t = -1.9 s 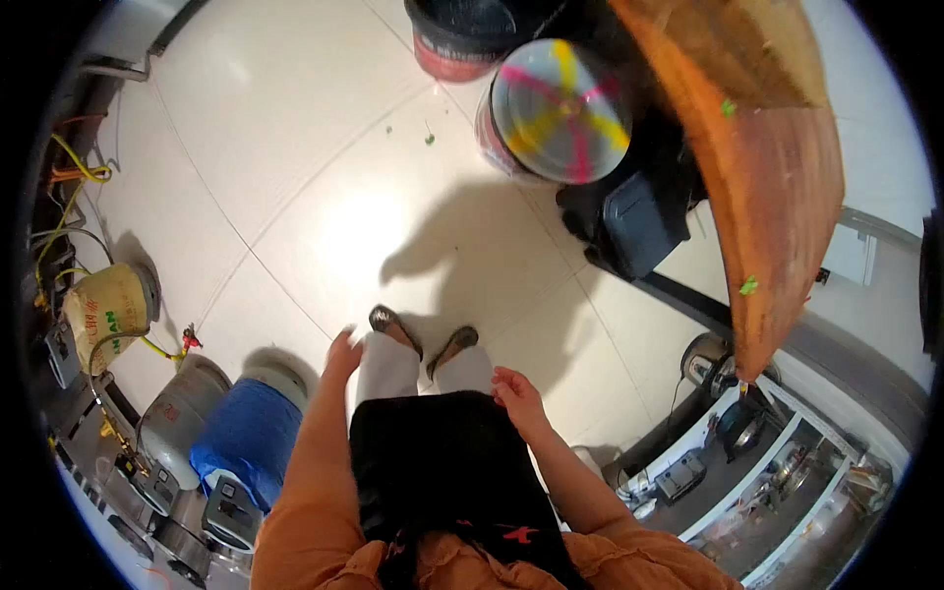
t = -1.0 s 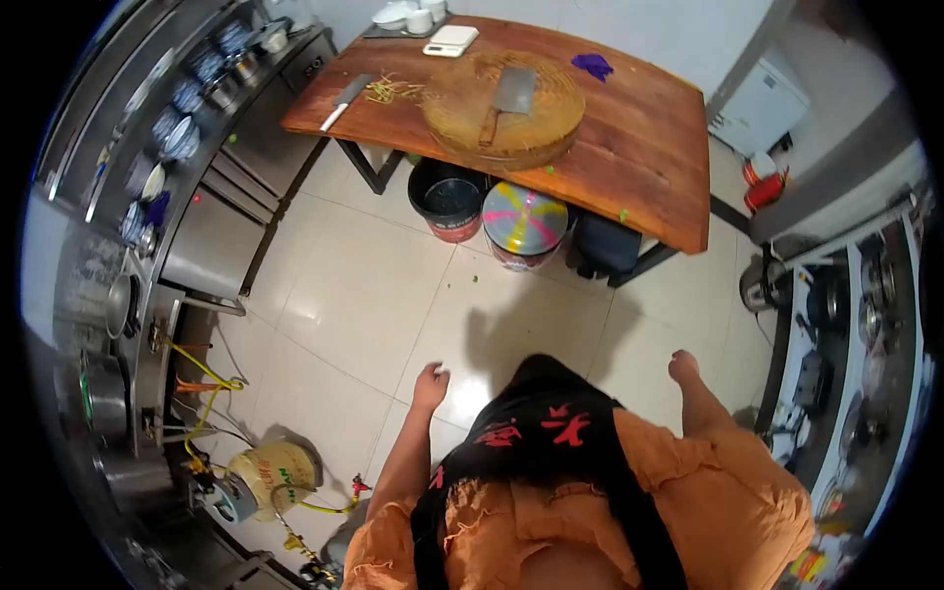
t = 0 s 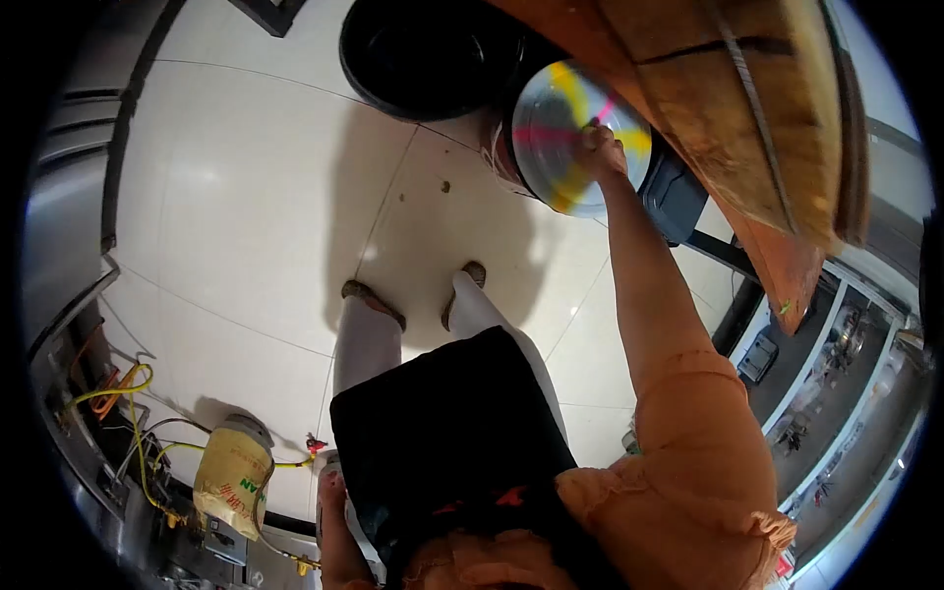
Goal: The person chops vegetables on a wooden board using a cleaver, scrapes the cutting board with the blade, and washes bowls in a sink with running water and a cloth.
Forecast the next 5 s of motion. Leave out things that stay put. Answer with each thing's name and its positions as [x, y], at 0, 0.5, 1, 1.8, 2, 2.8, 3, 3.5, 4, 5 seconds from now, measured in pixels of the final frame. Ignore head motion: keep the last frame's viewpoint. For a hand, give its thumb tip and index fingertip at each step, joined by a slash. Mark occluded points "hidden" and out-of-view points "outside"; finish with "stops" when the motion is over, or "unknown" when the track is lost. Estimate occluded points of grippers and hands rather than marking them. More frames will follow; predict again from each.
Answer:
round metal lid with pink and yellow stripes: [580, 137] [617, 163] [655, 208] stops
left hand: [339, 475]/[333, 469] [356, 460]/[355, 459] [329, 462]/[327, 455] unknown
right hand: [576, 143]/[598, 134] [632, 155]/[647, 148] [581, 268]/[573, 250] unknown

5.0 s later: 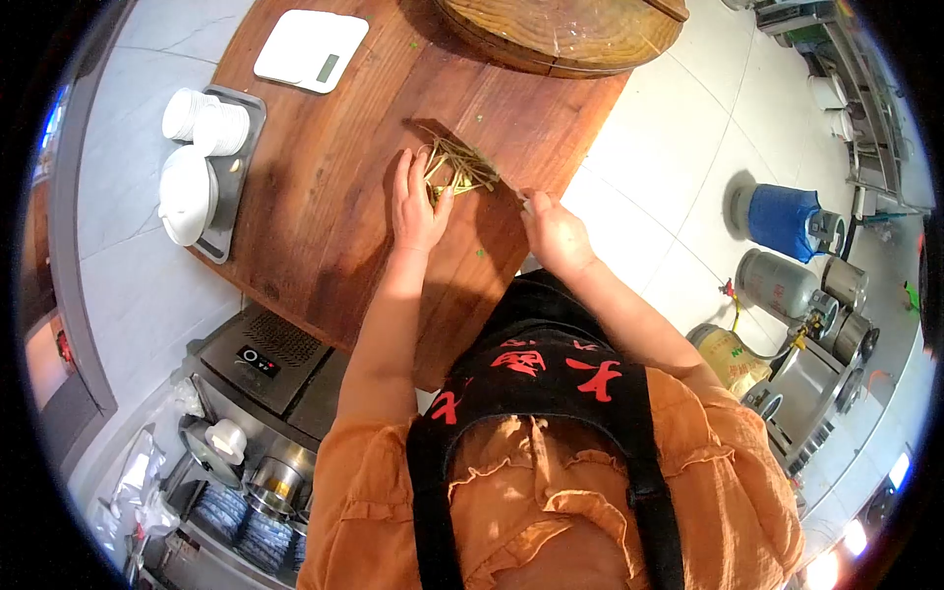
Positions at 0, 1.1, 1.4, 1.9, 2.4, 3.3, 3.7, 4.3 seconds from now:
white-handled cleaver: [479, 161] [647, 163] [651, 125] [683, 126] [597, 152] [577, 159] [590, 165] [626, 155]
bunch of green vegetable stems: [456, 168] [659, 134] [654, 101] hidden hidden hidden hidden hidden
left hand: [448, 187]/[422, 155] [691, 139]/[687, 110] [672, 87]/[658, 78] [633, 159]/[638, 137] [281, 283]/[258, 296] [336, 56]/[331, 25] [404, 19]/outside [419, 26]/[391, 8]
right hand: [529, 214]/[535, 199] [691, 208]/[692, 212] [682, 128]/[681, 136] [701, 148]/[700, 160] [619, 196]/[620, 207] [587, 198]/[591, 211] [603, 197]/[604, 207] [645, 198]/[651, 186]

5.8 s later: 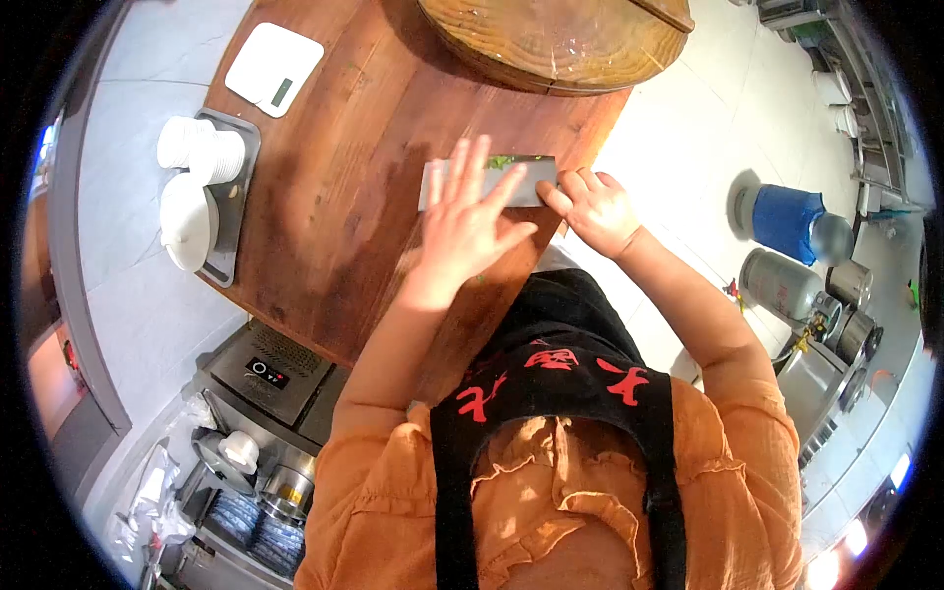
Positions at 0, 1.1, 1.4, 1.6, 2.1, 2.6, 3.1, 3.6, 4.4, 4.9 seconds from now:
white-handled cleaver: [509, 183] [480, 190] [588, 189] [503, 199] [620, 178] [671, 89] [716, 80] [729, 125] [622, 100] [464, 204]
small green vegetable scraps: [499, 161] [456, 190] [457, 186] [457, 184] [590, 104] [675, 65] hidden hidden hidden hidden
left hand: [532, 226]/[519, 166] [430, 204]/[403, 176] [475, 203]/[457, 164] [467, 188]/[431, 164] [638, 154]/[604, 121] [707, 90]/[691, 76] [646, 44]/[621, 42] [664, 122]/[664, 131] [493, 340]/[503, 340] [529, 394]/[540, 393]
right hand: [565, 207]/[548, 187] [549, 220]/[540, 201] [596, 229]/[600, 232] [531, 244]/[542, 243] [649, 225]/[652, 221] [680, 94]/[678, 105] [736, 96]/[732, 101] [741, 138]/[739, 144] [698, 163]/[686, 164] [550, 230]/[510, 225]

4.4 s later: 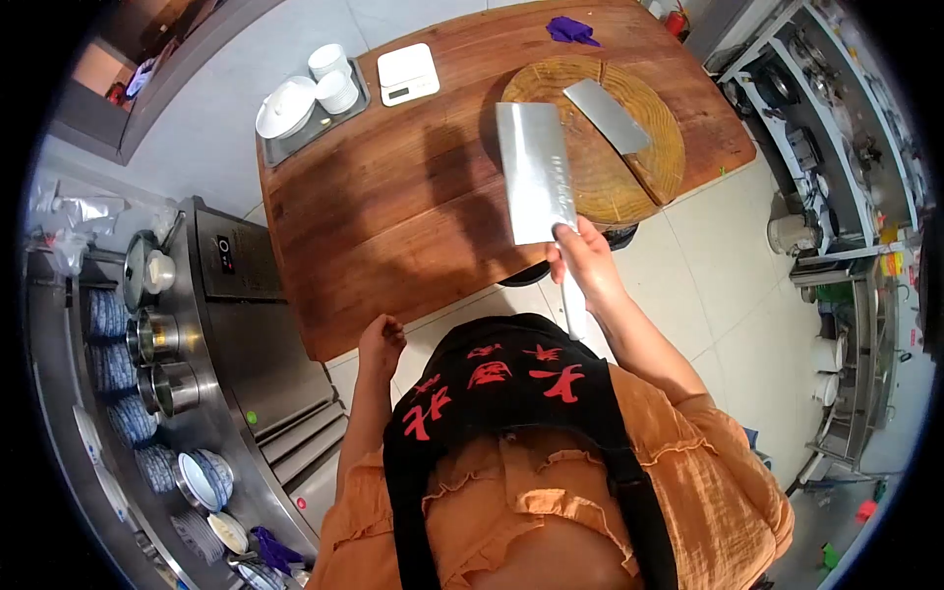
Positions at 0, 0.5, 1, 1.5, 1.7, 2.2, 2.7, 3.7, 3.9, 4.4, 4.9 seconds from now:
white-handled cleaver: [540, 186] [434, 221] [418, 218] [408, 217] [418, 217] stops
white plate: [285, 108] [285, 108] [285, 108] [285, 108] [285, 108] [285, 108] [285, 108] [341, 187] [345, 200] [358, 226] [358, 226]
white bowl of yellow food pieces: hidden hidden hidden hidden hidden hidden hidden [285, 107] [284, 107] [264, 115] [272, 112]
left hand: [386, 316]/[391, 321] [380, 386]/[387, 389] [284, 429]/[289, 431] [240, 358]/[243, 361] [237, 334]/[239, 335] [219, 209]/[227, 206] [243, 121]/[253, 115] [255, 111]/[251, 126] [266, 116]/[261, 131] [248, 129]/[251, 133] [251, 120]/[255, 127]
right hand: [559, 228]/[554, 229] [469, 266]/[447, 243] [431, 259]/[421, 239] [420, 276]/[409, 244] [425, 271]/[420, 240] [307, 226]/[313, 211] [292, 125]/[315, 122] [286, 160]/[288, 163] [273, 175]/[273, 173] [256, 132]/[280, 123] [270, 135]/[286, 128]

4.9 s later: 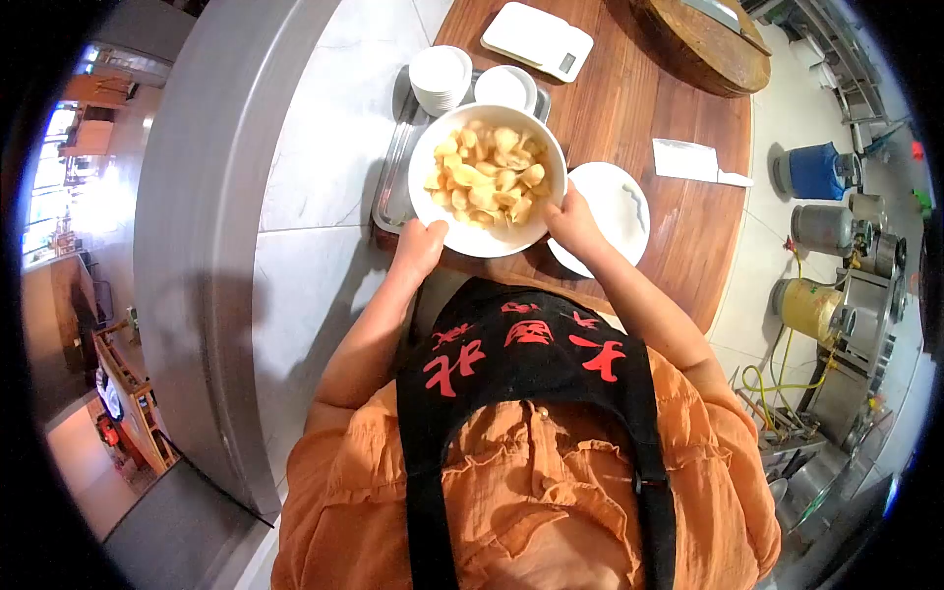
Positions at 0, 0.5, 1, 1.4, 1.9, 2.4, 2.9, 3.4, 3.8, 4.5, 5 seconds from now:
white bowl of yellow food pieces: [487, 180] [489, 176] [489, 180] [498, 182] [563, 203] [601, 220] [566, 206] [443, 166] stops
left hand: [440, 225]/[445, 230] [442, 214]/[446, 208] [446, 223]/[448, 223] [455, 226]/[455, 225] [514, 233]/[512, 237] [561, 248]/[542, 255] [516, 246]/[521, 249] [412, 205]/[416, 210] [448, 244]/[457, 264] [670, 236]/[675, 250] [664, 232]/[674, 240]
right hand: [544, 203]/[545, 179] [552, 197]/[552, 168] [546, 201]/[546, 183] [556, 204]/[557, 184] [609, 234]/[612, 225] [643, 241]/[655, 229] [615, 228]/[611, 202] [481, 172]/[491, 162] [589, 206]/[579, 197] [739, 223]/[734, 211] [798, 131]/[796, 118]

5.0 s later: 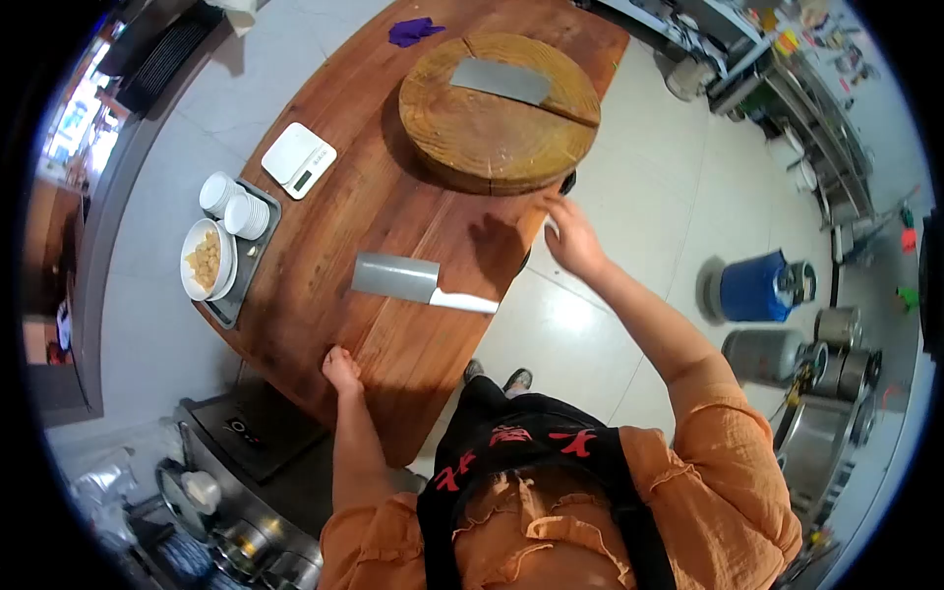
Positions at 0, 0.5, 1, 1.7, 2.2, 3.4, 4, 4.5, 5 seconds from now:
wooden-handled cleaver: [506, 83] [507, 81] [529, 54] [542, 68] [501, 57] [442, 91] [483, 120] [530, 110] [531, 85]
left hand: [337, 345]/[341, 355] [333, 350]/[343, 356] [417, 160]/[401, 164] [445, 122]/[419, 127] [443, 126]/[416, 128] [434, 160]/[415, 173] [444, 154]/[434, 156] [497, 128]/[461, 129] [497, 127]/[464, 123]
right hand: [554, 225]/[543, 204] [561, 114]/[547, 97] [582, 67]/[583, 66] [578, 79]/[584, 82] [536, 58]/[540, 58] [476, 65]/[480, 61] [523, 88]/[525, 80] [581, 113]/[587, 103] [572, 79]/[578, 74]

